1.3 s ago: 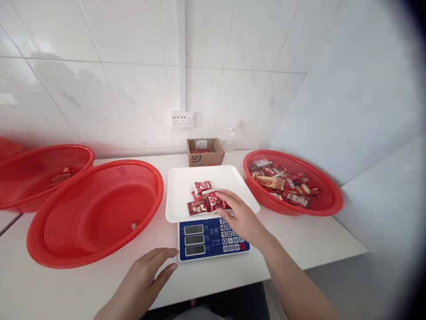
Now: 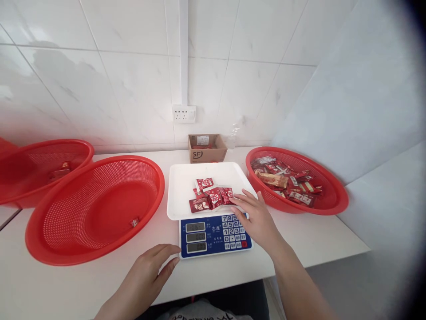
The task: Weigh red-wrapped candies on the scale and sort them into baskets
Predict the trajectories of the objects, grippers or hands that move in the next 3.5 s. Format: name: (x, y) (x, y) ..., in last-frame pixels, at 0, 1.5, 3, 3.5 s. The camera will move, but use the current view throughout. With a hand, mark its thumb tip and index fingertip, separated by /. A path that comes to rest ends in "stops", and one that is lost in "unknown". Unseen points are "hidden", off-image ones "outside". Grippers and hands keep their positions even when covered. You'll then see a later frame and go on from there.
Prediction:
red square candy packet: (227, 195) hidden (232, 194) (236, 191)
right hand: (233, 208)/(228, 201) (208, 201)/(204, 187) (237, 201)/(231, 193) (241, 196)/(235, 188)

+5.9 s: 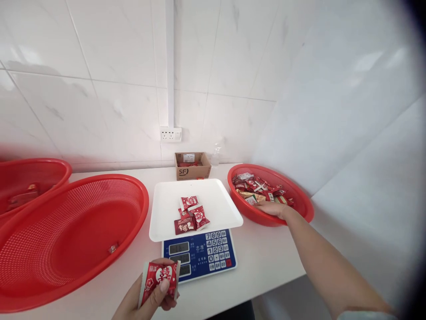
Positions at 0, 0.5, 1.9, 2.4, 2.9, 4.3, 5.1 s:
red square candy packet: hidden (162, 279) (182, 298) (249, 210) hidden hidden hidden
red candy packet with yellow label: hidden (226, 193) (207, 205) stops
right hand: (252, 207)/(250, 211) (226, 194)/(221, 190) outside/(177, 319) (239, 221)/(237, 218) (243, 203)/(245, 193) (182, 224)/(180, 206) (243, 199)/(244, 200)

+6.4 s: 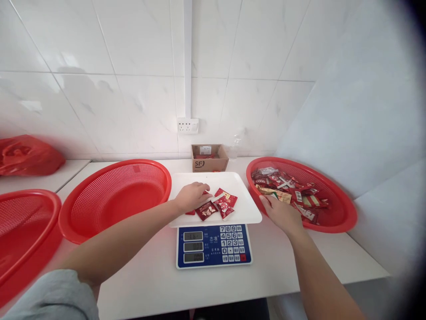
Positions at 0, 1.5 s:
bunch of red candy packets: (215, 208) (236, 204)
left hand: (212, 194)/(209, 192) (243, 217)/(239, 201)

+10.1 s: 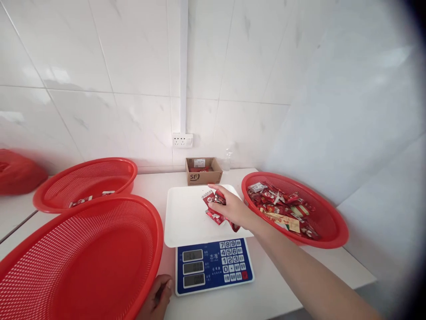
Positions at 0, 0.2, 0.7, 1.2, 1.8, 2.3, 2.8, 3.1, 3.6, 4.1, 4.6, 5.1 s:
red and white oblong candy packet: (212, 201) (209, 206) (199, 223) stops
small bunch of dark red candies: (214, 196) (210, 195) (208, 185) (233, 202) hidden hidden hidden hidden hidden hidden hidden hidden
long gold snack packet: (284, 220) (284, 220) (284, 220) (284, 220) (284, 220) (261, 200) (244, 185) (206, 204) (195, 208) stops
right hand: (212, 203)/(208, 187) (204, 201)/(202, 190) (202, 184)/(207, 172) (221, 206)/(223, 199) (269, 207)/(278, 213) (259, 202)/(261, 208) (257, 179)/(261, 175) (216, 197)/(220, 193) (209, 229)/(206, 224) (200, 239)/(198, 222) (208, 228)/(206, 215) (198, 221)/(198, 211)

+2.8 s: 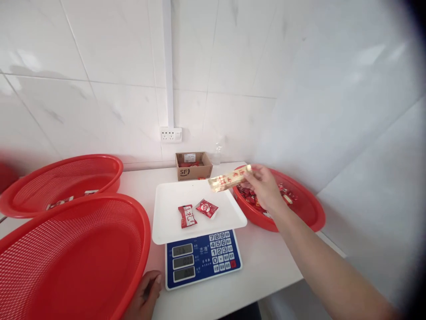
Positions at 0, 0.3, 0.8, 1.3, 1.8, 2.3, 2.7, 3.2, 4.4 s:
long gold snack packet: (230, 179) (192, 200) (180, 205) stops
left hand: (162, 278)/(163, 283) (162, 278)/(163, 284) (162, 277)/(164, 285) (159, 276)/(161, 284) (159, 276)/(162, 284) (160, 276)/(163, 285) (160, 276)/(163, 285) (161, 281)/(155, 296) (162, 276)/(157, 294)
right hand: (244, 172)/(248, 168) (205, 192)/(209, 188) (198, 225)/(195, 220) (189, 235)/(187, 219) (197, 223)/(196, 210) (187, 217)/(187, 207) (177, 218)/(178, 211) (248, 203)/(244, 202) (251, 187)/(250, 180)

